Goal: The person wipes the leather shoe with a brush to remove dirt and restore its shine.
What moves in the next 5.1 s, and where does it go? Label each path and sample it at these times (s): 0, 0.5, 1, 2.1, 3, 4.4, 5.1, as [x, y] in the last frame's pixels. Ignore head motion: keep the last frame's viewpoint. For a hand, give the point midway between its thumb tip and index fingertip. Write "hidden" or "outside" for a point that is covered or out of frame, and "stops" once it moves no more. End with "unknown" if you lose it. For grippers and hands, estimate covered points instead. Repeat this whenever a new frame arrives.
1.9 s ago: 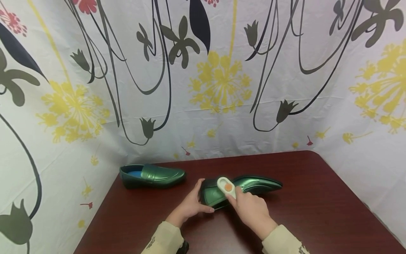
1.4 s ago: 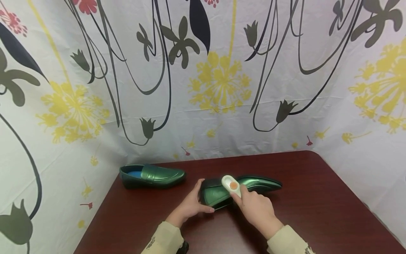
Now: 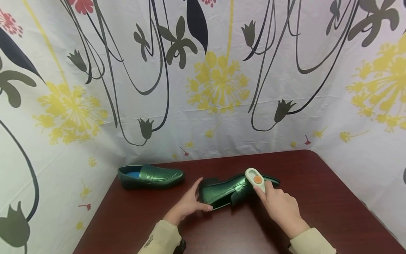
green leather loafer: [235, 189] [234, 188] [234, 187] [236, 176] [232, 172] [233, 165] [234, 165]
white brush with orange dot: [258, 182] [273, 180] [278, 180] [285, 184] [284, 185] [283, 187] [277, 190]
left hand: [211, 191] [210, 189] [209, 188] [212, 172] [213, 171] [209, 163] [190, 167]
right hand: [265, 190] [280, 188] [285, 188] [293, 192] [291, 194] [289, 196] [284, 199]

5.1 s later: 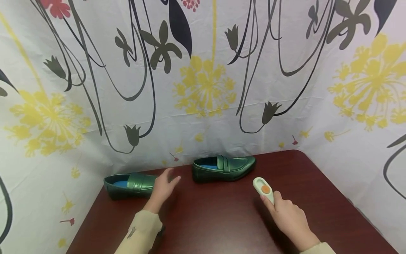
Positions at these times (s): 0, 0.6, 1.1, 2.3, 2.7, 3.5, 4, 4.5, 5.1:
green leather loafer: [137, 185] [137, 185] [137, 185] [138, 185] [138, 185] [150, 193] [165, 196] [178, 196] [193, 194]
white brush with orange dot: [266, 191] [261, 193] [256, 195] [244, 200] [242, 201] [238, 202] [233, 202] [229, 203] [224, 204]
left hand: [180, 173] [161, 180] [142, 184] [122, 188] [120, 190] [130, 193] [144, 193] [157, 191] [175, 187]
right hand: [273, 200] [268, 202] [263, 204] [251, 209] [249, 210] [245, 211] [240, 212] [236, 212] [231, 213]

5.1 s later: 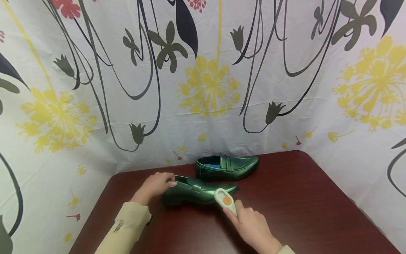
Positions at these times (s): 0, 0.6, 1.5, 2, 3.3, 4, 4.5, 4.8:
green leather loafer: [197, 192] [212, 191] [224, 189] stops
white brush with orange dot: [227, 202] [224, 202] [222, 199] [221, 197] [202, 191] [192, 188] stops
left hand: [179, 185] [194, 183] [206, 181] [201, 179] [202, 187] stops
right hand: [234, 211] [231, 211] [229, 208] [228, 206] [210, 199] [201, 196] stops

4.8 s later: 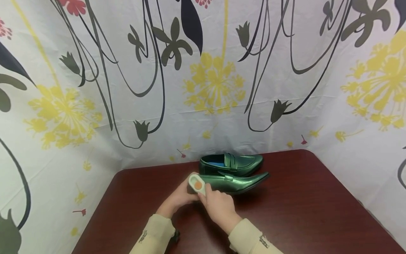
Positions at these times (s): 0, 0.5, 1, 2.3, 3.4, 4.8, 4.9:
white brush with orange dot: [199, 186] [202, 187] [211, 186] [222, 187] [232, 186] [250, 184] [251, 184]
right hand: [207, 194] [210, 193] [219, 193] [231, 194] [240, 194] [258, 193] [259, 193]

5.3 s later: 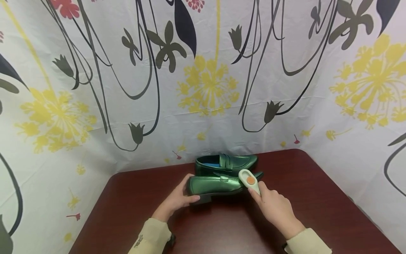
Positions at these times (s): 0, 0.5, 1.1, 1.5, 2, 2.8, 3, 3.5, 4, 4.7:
white brush with orange dot: [251, 182] [260, 180] [265, 178] [267, 177] [269, 176] [269, 175] [268, 176] [267, 178] [266, 179] [261, 180]
right hand: [258, 190] [267, 188] [271, 185] [273, 184] [276, 182] [275, 182] [274, 183] [273, 185] [272, 186] [266, 188]

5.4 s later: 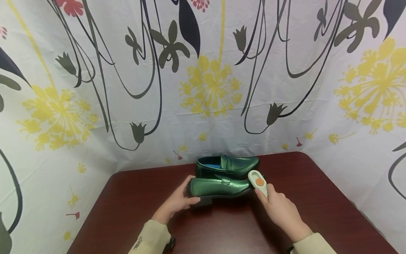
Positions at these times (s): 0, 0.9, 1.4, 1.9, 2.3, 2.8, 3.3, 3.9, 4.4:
white brush with orange dot: [259, 183] [255, 185] [251, 186] [243, 187] [239, 189] [235, 188] [229, 189] [219, 190] [213, 190]
right hand: [264, 191] [260, 193] [256, 193] [249, 196] [245, 197] [241, 196] [235, 196] [224, 198] [219, 199]

